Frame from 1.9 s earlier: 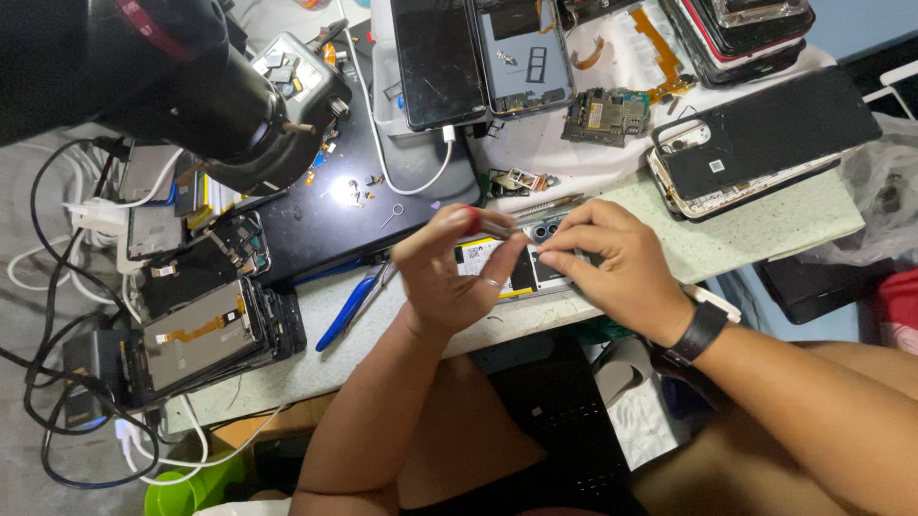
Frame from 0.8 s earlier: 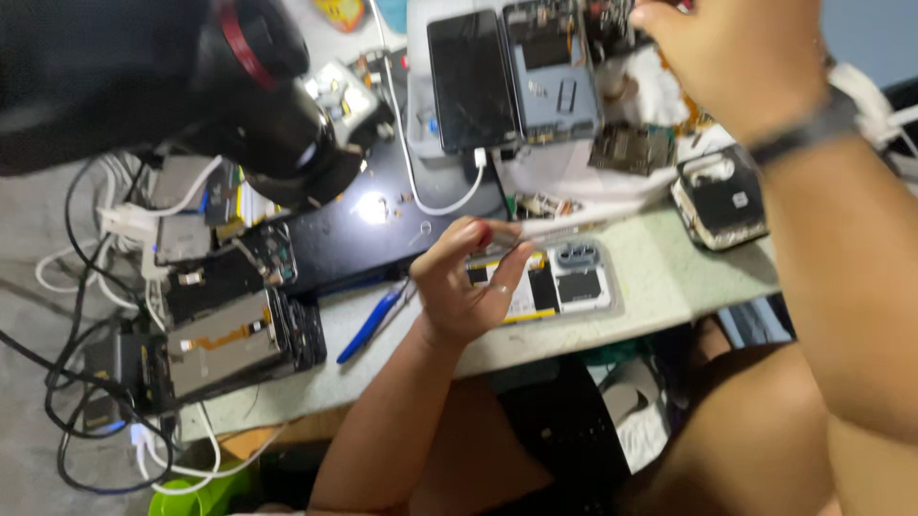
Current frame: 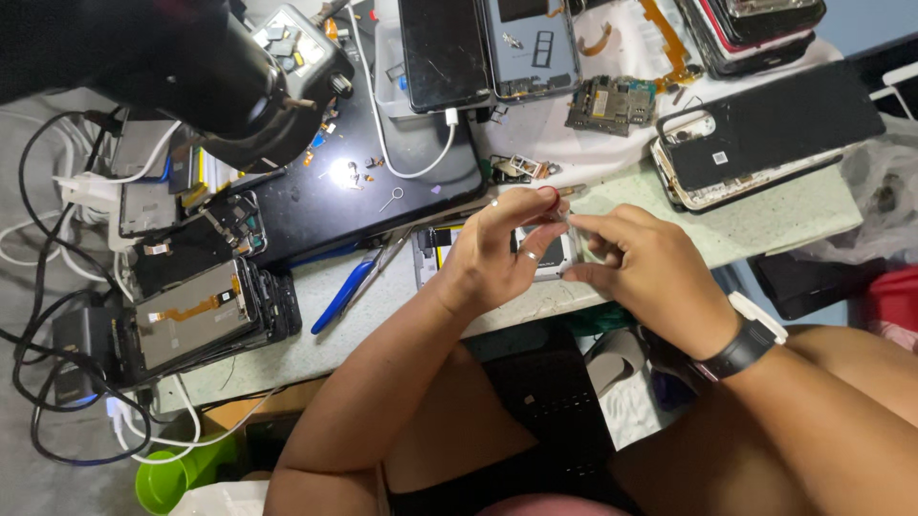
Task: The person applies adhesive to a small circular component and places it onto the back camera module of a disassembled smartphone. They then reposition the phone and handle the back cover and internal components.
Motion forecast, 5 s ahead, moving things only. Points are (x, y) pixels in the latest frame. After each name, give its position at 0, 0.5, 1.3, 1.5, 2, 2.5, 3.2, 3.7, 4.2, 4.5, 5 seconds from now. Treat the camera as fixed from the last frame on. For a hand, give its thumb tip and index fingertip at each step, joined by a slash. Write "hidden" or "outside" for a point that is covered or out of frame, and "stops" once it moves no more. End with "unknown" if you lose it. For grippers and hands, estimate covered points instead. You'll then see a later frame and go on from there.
red-capped precision screwdriver: (559, 209) (572, 193) (578, 194) (577, 196) (579, 199) (608, 219) (582, 203) (587, 201) (599, 206) (588, 200) (565, 194)
left hand: (560, 233)/(544, 192) (574, 228)/(577, 181) (567, 228)/(577, 189) (561, 229)/(582, 190) (570, 233)/(577, 194) (576, 240)/(607, 207) (574, 233)/(581, 196) (581, 231)/(583, 193) (585, 241)/(596, 202) (579, 234)/(591, 187) (579, 225)/(561, 179)
right hand: (567, 282)/(571, 223) (571, 254)/(572, 233) (574, 248)/(573, 230) (574, 247)/(573, 231) (570, 248)/(567, 229) (583, 243)/(591, 236) (578, 251)/(579, 234) (572, 246)/(584, 232) (574, 244)/(580, 222) stops

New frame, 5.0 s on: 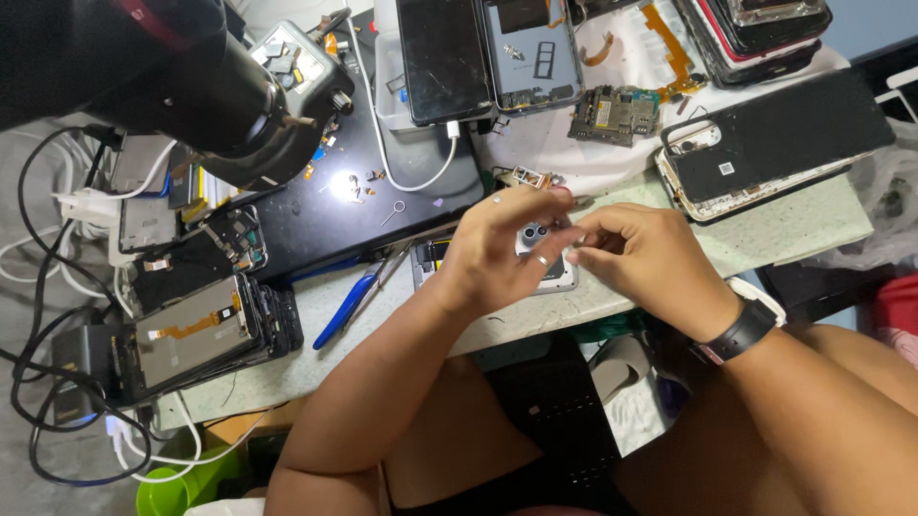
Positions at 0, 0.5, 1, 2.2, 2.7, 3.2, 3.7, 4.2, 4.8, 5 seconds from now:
red-capped precision screwdriver: (562, 206) (566, 206) (564, 206) (529, 205) (462, 182) (500, 176) (511, 283) (510, 285) (508, 272) (511, 274)
left hand: (577, 237)/(558, 193) (574, 236)/(563, 192) (577, 238)/(562, 189) (553, 227)/(512, 187) (502, 194)/(430, 177) (518, 206)/(483, 155) (522, 296)/(494, 270) (519, 299)/(498, 282) (519, 290)/(498, 269) (523, 293)/(501, 271)
right hand: (573, 257)/(576, 238) (574, 256)/(575, 236) (576, 256)/(576, 236) (564, 248)/(573, 238) outside unknown

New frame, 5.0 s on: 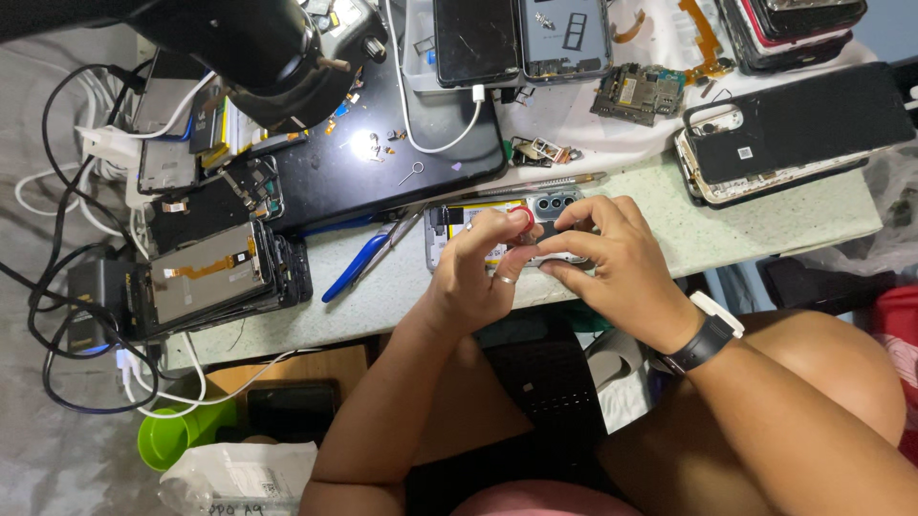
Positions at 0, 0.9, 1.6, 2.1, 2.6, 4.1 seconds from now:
left hand: (534, 248)/(516, 217) (538, 246)/(520, 219) (542, 250)/(524, 227) (552, 255)/(525, 226) (553, 255)/(526, 227) (543, 253)/(531, 219)

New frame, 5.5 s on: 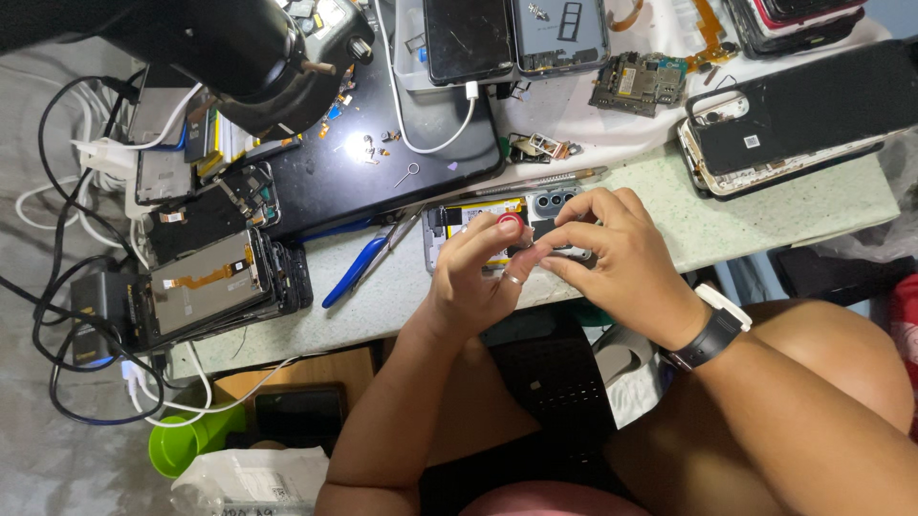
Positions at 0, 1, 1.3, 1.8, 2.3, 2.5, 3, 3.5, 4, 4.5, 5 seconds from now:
red-capped precision screwdriver: (516, 231) (516, 233) (517, 234) (509, 235) (479, 219) (498, 195) (566, 208) (586, 218) (601, 223) (581, 202) (576, 210)
left hand: (539, 249)/(515, 221) (541, 249)/(509, 226) (542, 252)/(511, 227) (538, 249)/(499, 232) (522, 239)/(456, 209) (540, 227)/(479, 181) (582, 233)/(561, 198) (586, 245)/(581, 214) (597, 242)/(595, 212) (587, 230)/(582, 198) (585, 234)/(573, 204)
right hand: (545, 264)/(543, 246) (544, 265)/(541, 248) (544, 265)/(538, 249) (544, 266)/(537, 250) (552, 253)/(556, 241) (583, 220)/(586, 214) (589, 250)/(584, 234) (590, 250)/(601, 242) (596, 250)/(597, 237) stops

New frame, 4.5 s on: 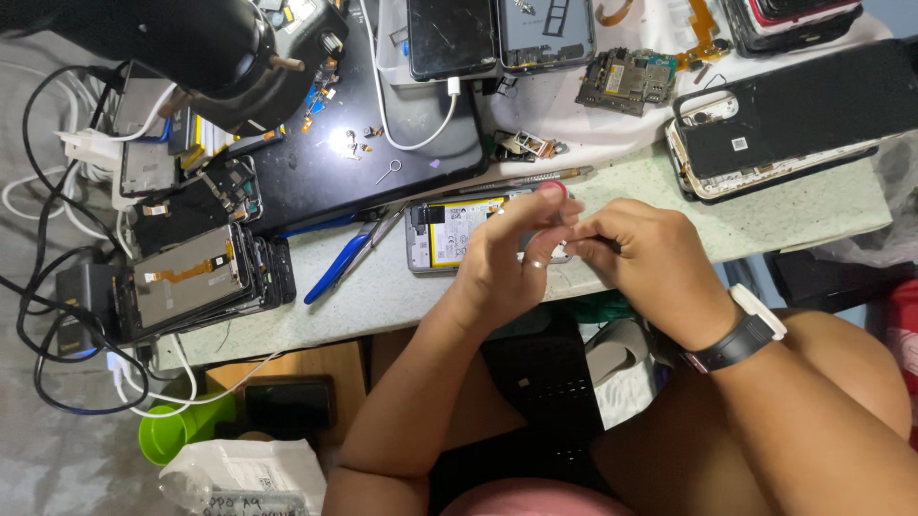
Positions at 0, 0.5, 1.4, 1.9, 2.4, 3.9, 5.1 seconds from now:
red-capped precision screwdriver: (556, 202) (552, 210) (574, 224) (577, 225) (572, 220) (555, 204) (513, 211)
left hand: (565, 230)/(554, 198) (564, 234)/(544, 205) (582, 239)/(571, 216) (584, 238)/(573, 217) (584, 234)/(567, 205) (570, 231)/(553, 191) (551, 223)/(494, 210)

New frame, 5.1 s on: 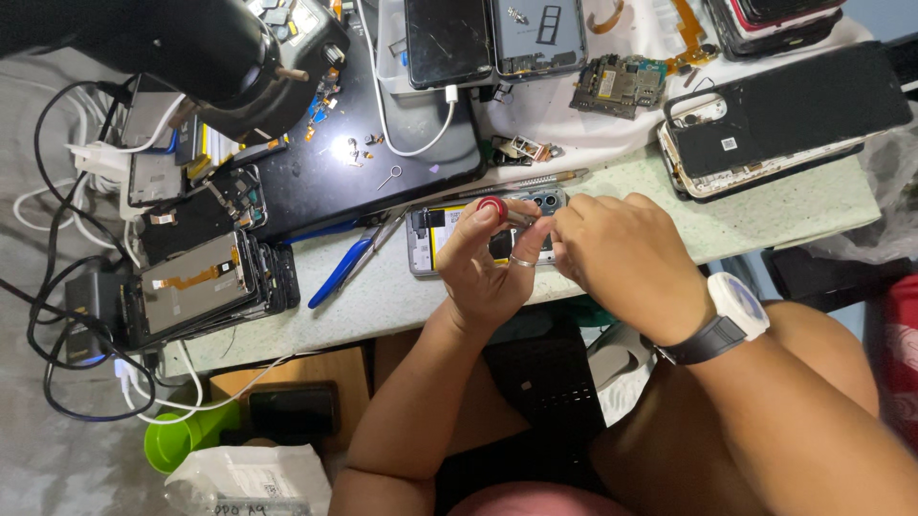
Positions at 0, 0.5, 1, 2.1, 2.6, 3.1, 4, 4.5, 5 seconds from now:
red-capped precision screwdriver: (509, 214) (550, 209) (549, 210) (496, 229) (528, 235) (506, 199) (533, 235) (544, 238) (534, 229)
left hand: (547, 224)/(490, 212) (570, 230)/(540, 193) (570, 232)/(539, 202) (542, 227)/(478, 229) (565, 231)/(518, 236) (543, 214)/(484, 193) (550, 255)/(526, 231) (552, 259)/(535, 234) (546, 257)/(518, 231)
right hand: (561, 247)/(570, 238) (588, 239)/(590, 231) (574, 256)/(581, 241) (592, 123)/(598, 121) unknown

